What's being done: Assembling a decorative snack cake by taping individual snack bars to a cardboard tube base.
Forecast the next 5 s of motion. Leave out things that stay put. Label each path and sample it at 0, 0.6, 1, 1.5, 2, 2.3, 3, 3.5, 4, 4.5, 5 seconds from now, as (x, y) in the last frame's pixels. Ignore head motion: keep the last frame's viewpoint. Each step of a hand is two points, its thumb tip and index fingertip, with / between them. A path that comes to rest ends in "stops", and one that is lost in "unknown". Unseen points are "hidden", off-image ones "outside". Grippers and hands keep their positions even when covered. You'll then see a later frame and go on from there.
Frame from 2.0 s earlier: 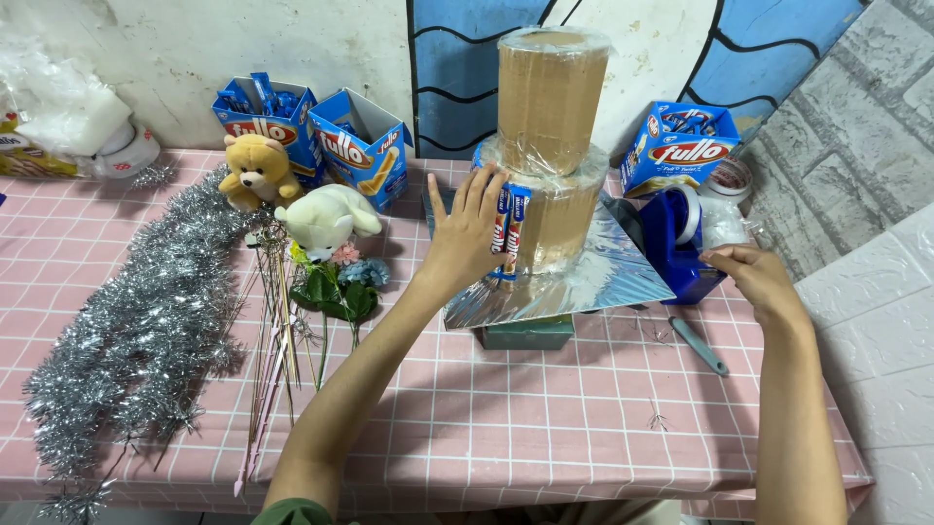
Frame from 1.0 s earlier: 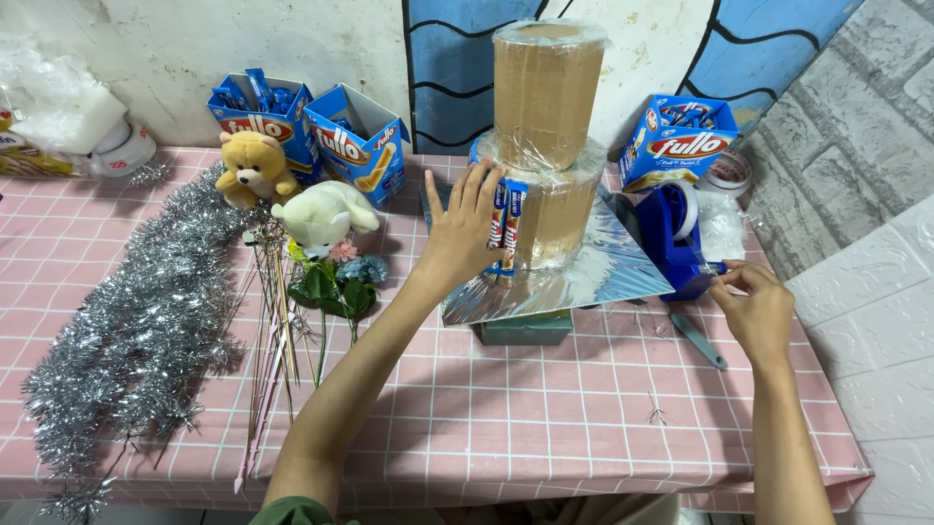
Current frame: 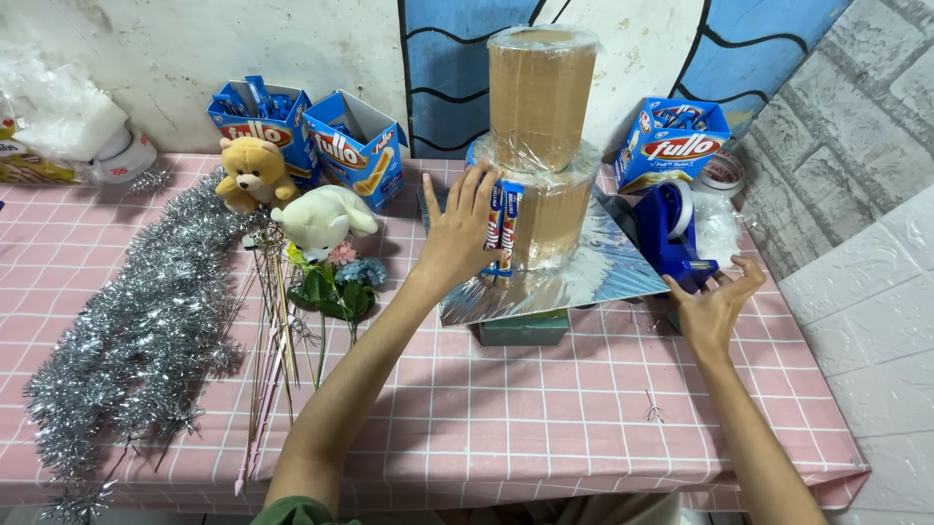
piece of clear tape: (718, 277) (718, 269) (558, 193) (548, 166) (531, 176) (517, 177) (508, 181) stops
right hand: (668, 275)/(736, 258) (716, 263)/(741, 250) (554, 195)/(558, 189) (543, 161)/(583, 114) (528, 184)/(536, 174) (517, 177)/(523, 171) (511, 187)/(510, 179) (507, 185)/(510, 175) (511, 183)/(509, 171) (528, 181)/(522, 183) (527, 181)/(517, 184)

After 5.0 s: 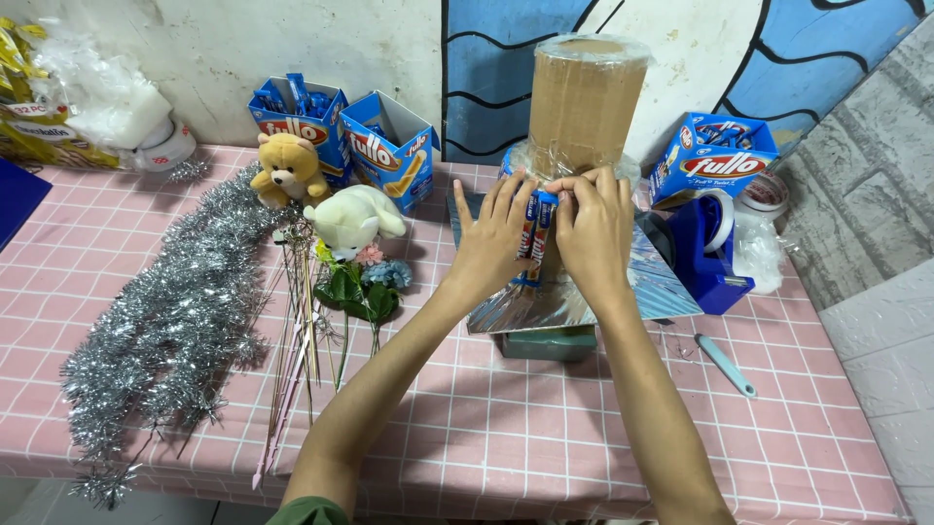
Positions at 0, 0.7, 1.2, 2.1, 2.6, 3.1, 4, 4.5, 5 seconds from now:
piece of clear tape: hidden hidden hidden (738, 279) (739, 294) (748, 299) (564, 277) (538, 280) (534, 275)
right hand: (566, 195)/(555, 196) (636, 227)/(639, 188) (759, 274)/(736, 272) (747, 276)/(750, 291) (739, 301)/(746, 303) (750, 306)/(754, 313) (565, 292)/(571, 272) (539, 287)/(559, 265) (533, 278)/(554, 260)

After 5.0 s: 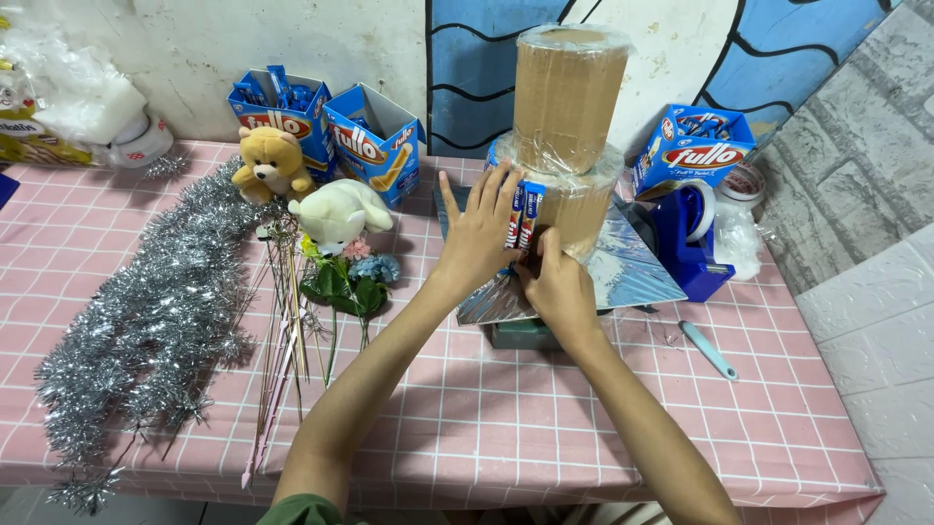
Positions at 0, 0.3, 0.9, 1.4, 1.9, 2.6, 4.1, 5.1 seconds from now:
left hand: (513, 257)/(520, 170) (516, 257)/(520, 170) (514, 255)/(521, 170) (517, 257)/(520, 169) (519, 256)/(521, 169) (518, 257)/(522, 171) (522, 248)/(523, 171) (361, 124)/(354, 127)
right hand: (519, 270)/(540, 252) (536, 273)/(546, 259) (536, 270)/(548, 258) (533, 270)/(551, 268) (533, 271)/(551, 267) (535, 265)/(552, 268) (551, 269)/(557, 274) (549, 270)/(551, 277)

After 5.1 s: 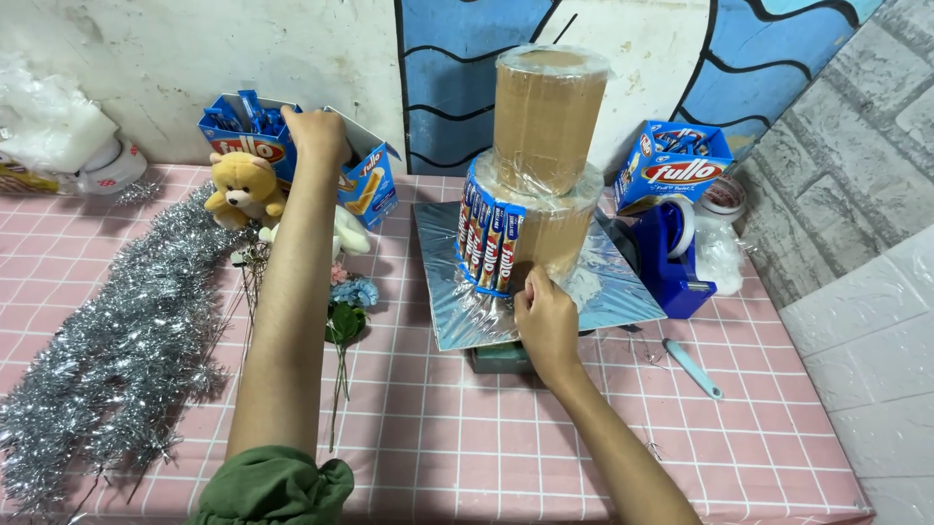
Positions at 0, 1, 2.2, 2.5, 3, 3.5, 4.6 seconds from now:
blue Fullo snack bar: hidden (484, 235) (514, 268) (520, 278) (520, 266) stops
left hand: (336, 147)/(329, 149) (478, 208)/(482, 180) (513, 264)/(532, 214) (522, 262)/(538, 214) (506, 242)/(517, 196) (493, 276)/(509, 199) (523, 286)/(531, 240)
right hand: (529, 293)/(530, 300) (491, 267)/(528, 211) (528, 251)/(529, 223) (538, 237)/(537, 227) (531, 229)/(527, 219) (537, 226)/(537, 218) (533, 220)/(554, 197)

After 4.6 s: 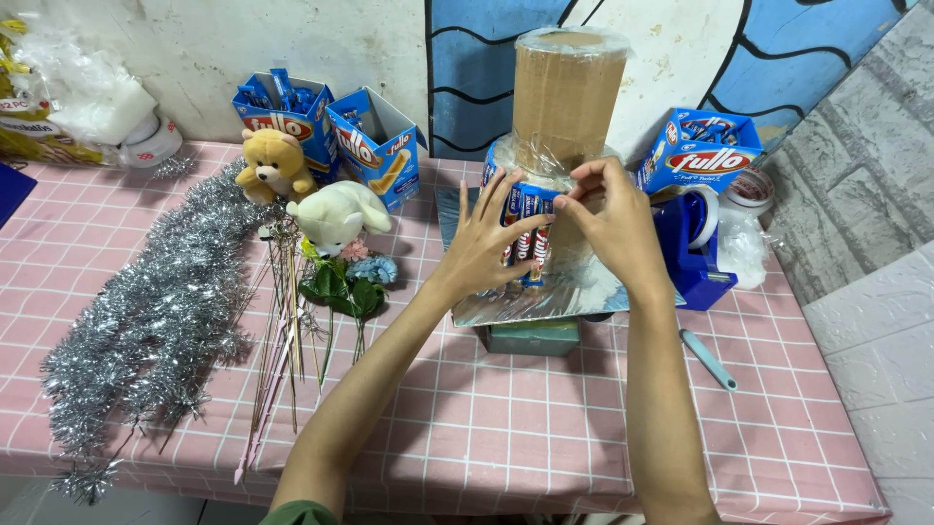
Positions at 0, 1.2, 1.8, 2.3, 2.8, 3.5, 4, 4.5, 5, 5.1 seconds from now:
piece of clear tape: hidden (714, 263) (721, 274) (724, 284) (724, 288) (751, 276) (580, 184) (554, 190) stops
right hand: (555, 197)/(577, 175) (716, 263)/(719, 265) (731, 270)/(728, 272) (722, 285)/(721, 288) (726, 287)/(725, 295) (757, 273)/(755, 285) (619, 183)/(580, 180) (585, 182)/(549, 187) (552, 197)/(550, 189) (551, 198)/(552, 186)

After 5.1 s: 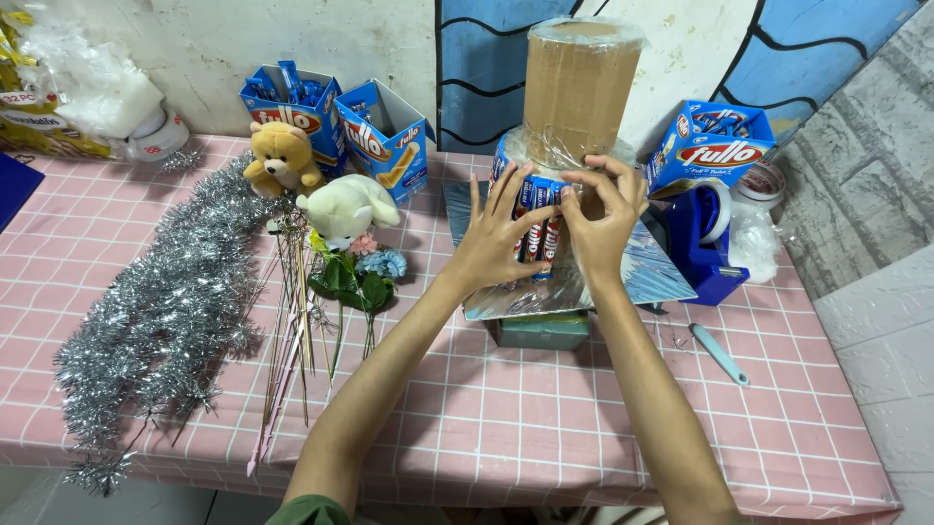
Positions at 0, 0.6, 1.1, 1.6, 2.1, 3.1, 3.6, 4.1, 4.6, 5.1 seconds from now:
piece of clear tape: hidden hidden hidden hidden hidden (729, 255) (731, 280) (732, 285) (723, 279) (561, 255)
right hand: (562, 190)/(564, 177) (565, 184)/(567, 169) (566, 185)/(570, 185) (566, 189)/(565, 179) (635, 217)/(646, 187) (730, 249)/(728, 255) (732, 282)/(725, 285) (732, 287)/(734, 295) (722, 286)/(727, 284) (560, 297)/(555, 260)

